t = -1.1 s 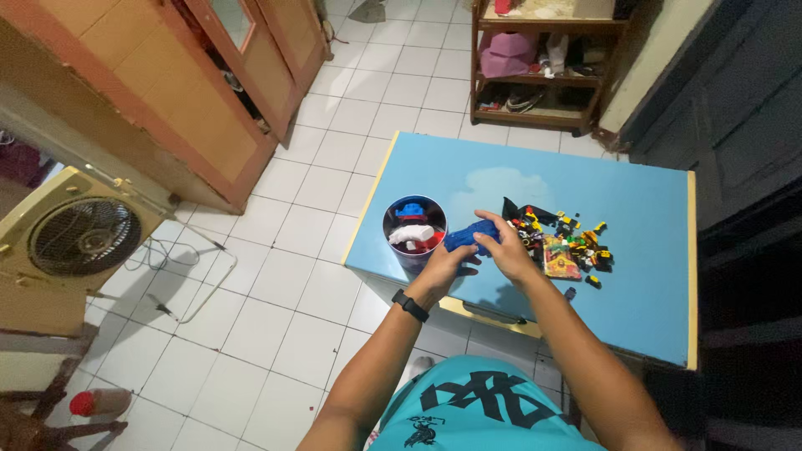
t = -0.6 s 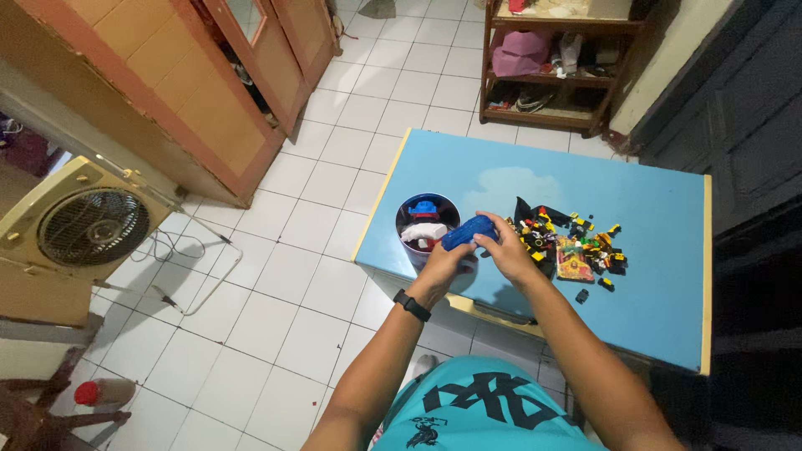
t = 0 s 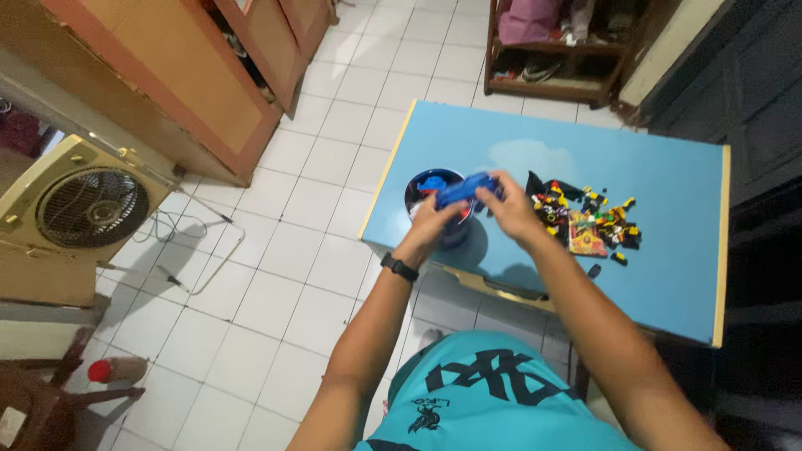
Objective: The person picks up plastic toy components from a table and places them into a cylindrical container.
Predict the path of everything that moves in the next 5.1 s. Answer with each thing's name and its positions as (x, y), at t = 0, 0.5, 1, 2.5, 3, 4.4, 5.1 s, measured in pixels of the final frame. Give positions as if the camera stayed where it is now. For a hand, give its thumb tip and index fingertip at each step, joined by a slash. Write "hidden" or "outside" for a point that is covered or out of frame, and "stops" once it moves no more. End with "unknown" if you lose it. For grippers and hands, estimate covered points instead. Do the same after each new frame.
blue plastic toy car: (466, 190) (453, 182) (456, 193) hidden hidden (461, 193) (461, 193)
left hand: (463, 205)/(460, 194) (402, 193)/(405, 193) (412, 199)/(414, 201) (438, 209)/(430, 205) (444, 216)/(435, 209) (518, 264)/(513, 242) (510, 268)/(505, 248)
right hand: (478, 192)/(481, 182) (460, 190)/(464, 171) (459, 201)/(462, 182) (461, 195)/(466, 183) (441, 199)/(445, 176) (559, 245)/(565, 225) (511, 231)/(499, 212)

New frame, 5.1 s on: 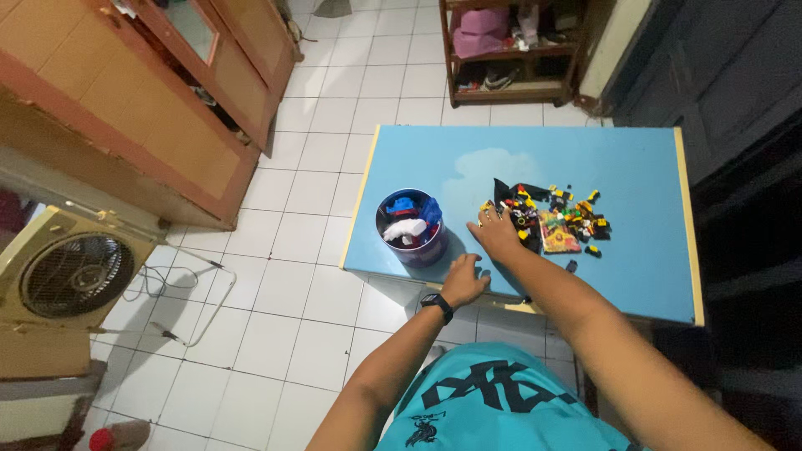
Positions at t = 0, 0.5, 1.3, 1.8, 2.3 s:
small white and dark toy brick assembly: hidden hidden (476, 222) (475, 213) (478, 196)
right hand: (484, 240)/(470, 223) (479, 235)/(477, 229) (474, 236)/(469, 210) (469, 224)/(468, 197) (468, 208)/(474, 181)

